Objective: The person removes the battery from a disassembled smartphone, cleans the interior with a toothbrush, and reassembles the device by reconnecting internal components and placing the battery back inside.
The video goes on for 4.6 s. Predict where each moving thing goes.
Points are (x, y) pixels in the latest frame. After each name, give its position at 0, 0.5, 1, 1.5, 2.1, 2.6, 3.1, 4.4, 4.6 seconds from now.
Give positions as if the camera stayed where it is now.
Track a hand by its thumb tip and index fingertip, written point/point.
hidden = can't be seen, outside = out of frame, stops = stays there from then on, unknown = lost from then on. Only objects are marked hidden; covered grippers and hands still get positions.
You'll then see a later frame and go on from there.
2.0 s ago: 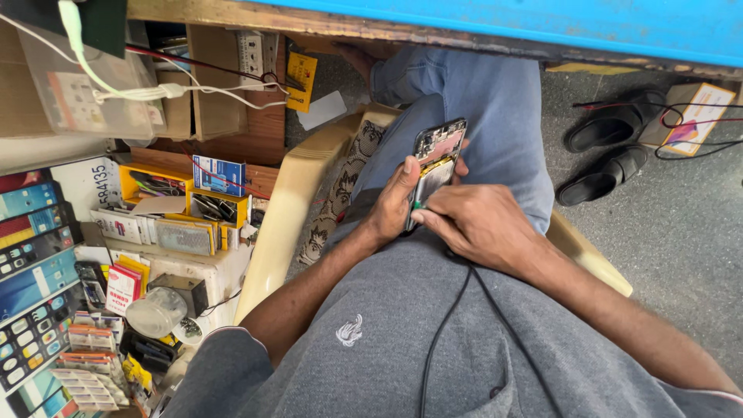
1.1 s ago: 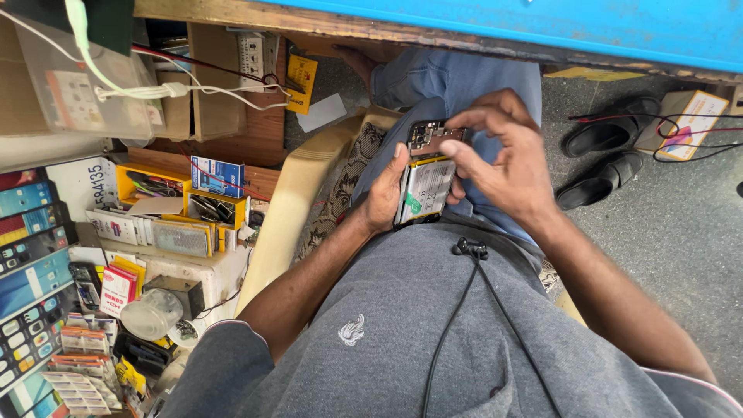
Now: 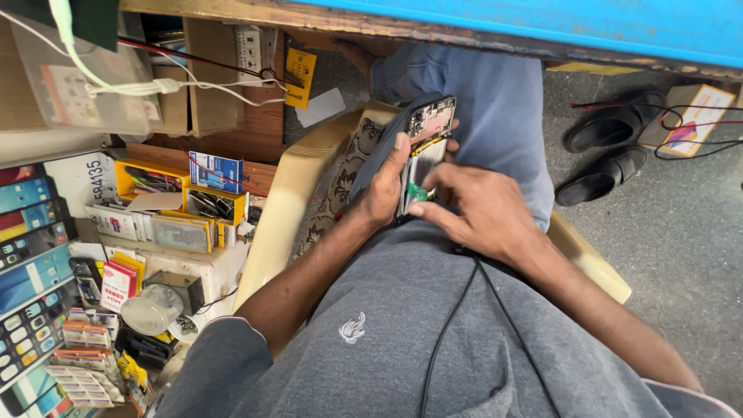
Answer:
left hand: (397, 133)/(450, 124) (405, 145)/(450, 137) (397, 149)/(450, 143) (394, 149)/(448, 141) (398, 147)/(449, 144) (401, 147)/(452, 150) (401, 148)/(452, 156) stops
right hand: (422, 211)/(438, 190) (416, 206)/(435, 210) (415, 212)/(434, 219) (418, 215)/(442, 221) (420, 214)/(447, 220) stops

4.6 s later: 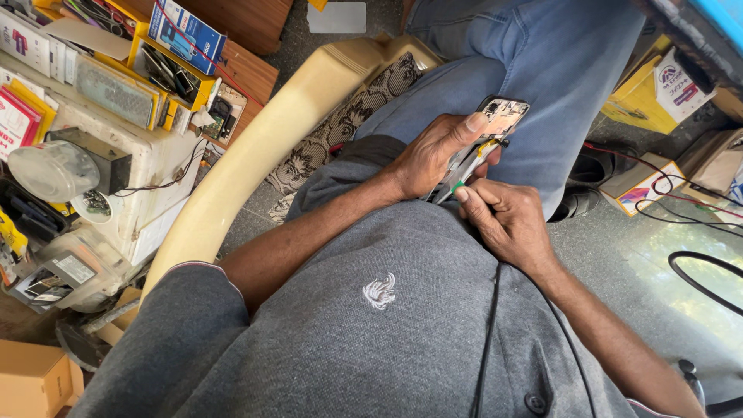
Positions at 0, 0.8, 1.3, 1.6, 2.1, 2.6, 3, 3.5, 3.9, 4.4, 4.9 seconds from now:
opened smartphone chassis: (478, 146) (481, 142) (497, 141) (500, 143) (505, 141) (515, 156) (511, 153) (505, 145) (499, 130) (522, 117) (529, 142)
silver phone battery with yellow edges: (468, 167) (467, 166) (484, 153) (489, 152) (496, 158) (504, 168) (495, 175) (489, 177) (494, 167) (525, 169) (531, 182)
left hand: (474, 115)/(498, 153) (486, 115)/(502, 126) (488, 158)/(505, 127) (490, 159)/(500, 145) (491, 144)/(493, 159) (506, 152)/(500, 170) (510, 145)/(503, 172) (497, 134)/(492, 155) (492, 118)/(505, 138) (510, 140)/(515, 130) (516, 165)/(526, 128)
right hand: (460, 193)/(467, 214) (454, 192)/(463, 188) (463, 181)/(469, 180) (469, 186)/(467, 192) (472, 173)/(472, 201) (484, 173)/(474, 198) (483, 187)/(471, 213) (502, 225)/(491, 245) (543, 217)/(521, 218) (538, 181)/(534, 172) (527, 196)/(536, 176)

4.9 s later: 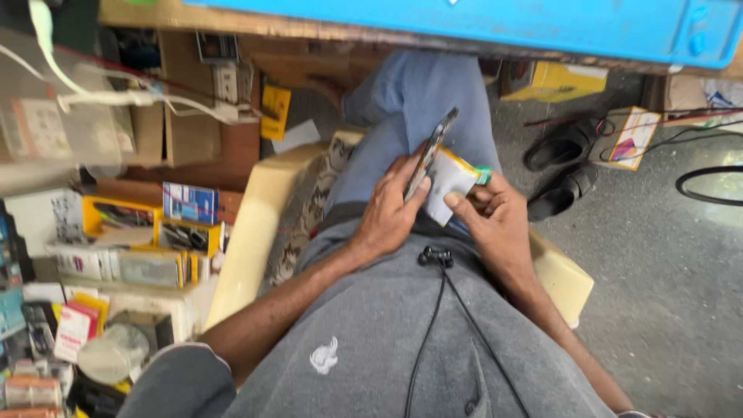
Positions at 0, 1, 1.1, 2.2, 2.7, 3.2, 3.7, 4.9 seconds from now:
opened smartphone chassis: (430, 157) (438, 179) (432, 179) (456, 155) (456, 157) (447, 155) (372, 159) (330, 138)
silver phone battery with yellow edges: (449, 186) (486, 210) (484, 211) (494, 182) (496, 180) (489, 167) (645, 88) outside
left hand: (425, 179)/(425, 147) (420, 195)/(441, 188) (417, 194)/(440, 191) (445, 176)/(460, 169) (445, 178)/(459, 169) (437, 176)/(450, 168) (377, 172)/(388, 153) (336, 161)/(340, 143)
right hand: (450, 198)/(453, 179) (510, 209)/(508, 192) (513, 202)/(509, 190) (512, 166)/(472, 171) (487, 184)/(465, 174) (499, 167)/(463, 163) (657, 81)/(620, 59) outside

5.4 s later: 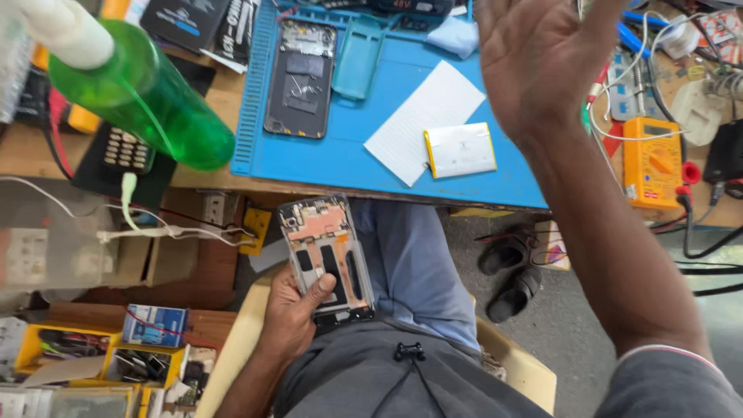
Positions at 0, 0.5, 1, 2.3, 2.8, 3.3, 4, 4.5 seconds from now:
opened smartphone chassis: (326, 261) (317, 256) (318, 254) (315, 196) (345, 200) (349, 205) (344, 190) (348, 193)
left hand: (328, 278)/(333, 264) (321, 277)/(325, 261) (323, 274)/(327, 259) (310, 202)/(319, 147) (335, 201)/(356, 168) (339, 203)/(366, 173) (327, 200)/(344, 165) (315, 196)/(360, 177)
right hand: (613, 8)/outside outside (589, 29)/(499, 7) outside outside (451, 39)/outside (395, 196)/(389, 159) (339, 223)/(352, 204)

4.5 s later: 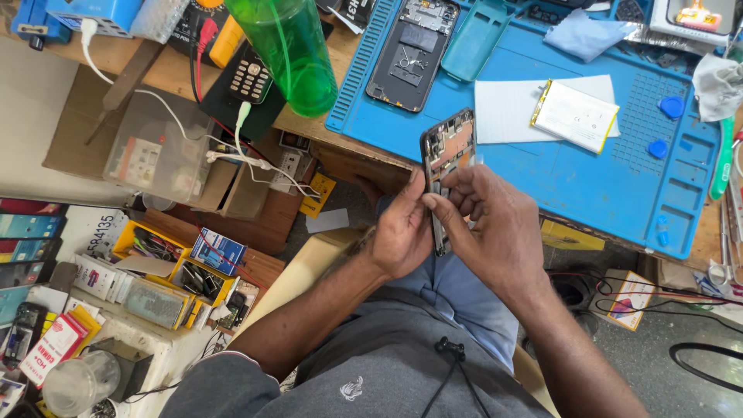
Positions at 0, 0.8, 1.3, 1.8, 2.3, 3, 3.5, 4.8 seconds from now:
opened smartphone chassis: (447, 176) (445, 189) (453, 225) (430, 243) (430, 233) (431, 238) (444, 257) (421, 250)
left hand: (414, 170)/(461, 164) (403, 181)/(463, 169) (418, 211)/(468, 211) (391, 232)/(447, 225) (388, 212)/(446, 213) (400, 225)/(447, 216) (419, 240)/(461, 250) (384, 230)/(438, 222)
right hand: (432, 202)/(450, 188) (439, 202)/(446, 208) (429, 242)/(445, 257) (415, 263)/(427, 275) (444, 251)/(446, 262) (413, 291)/(421, 287) (428, 304)/(441, 299) (430, 273)/(443, 269)

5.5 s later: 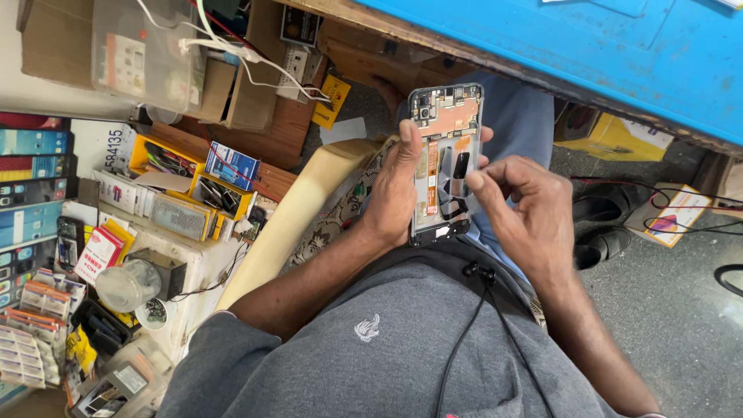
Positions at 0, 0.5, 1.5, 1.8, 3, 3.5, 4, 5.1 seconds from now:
opened smartphone chassis: (443, 163) (441, 158) (452, 176) (431, 165) (430, 119) (463, 106) (464, 102) (511, 76)
phone display panel with orange flex cable: hidden hidden hidden hidden hidden (448, 105) (450, 101) (424, 94)
left hand: (399, 125)/(469, 116) (385, 119)/(465, 122) (435, 158)/(462, 143) (393, 125)/(457, 130) (393, 86)/(397, 22) (461, 143)/(423, 6) (463, 157)/outside (404, 116)/(417, 27)
right hand: (471, 175)/(480, 183) (469, 201)/(477, 209) (456, 159)/(451, 131) (463, 199)/(457, 183) (429, 212)/(448, 171) (469, 196)/(469, 161) (471, 198)/(469, 158) (546, 168)/(546, 90)

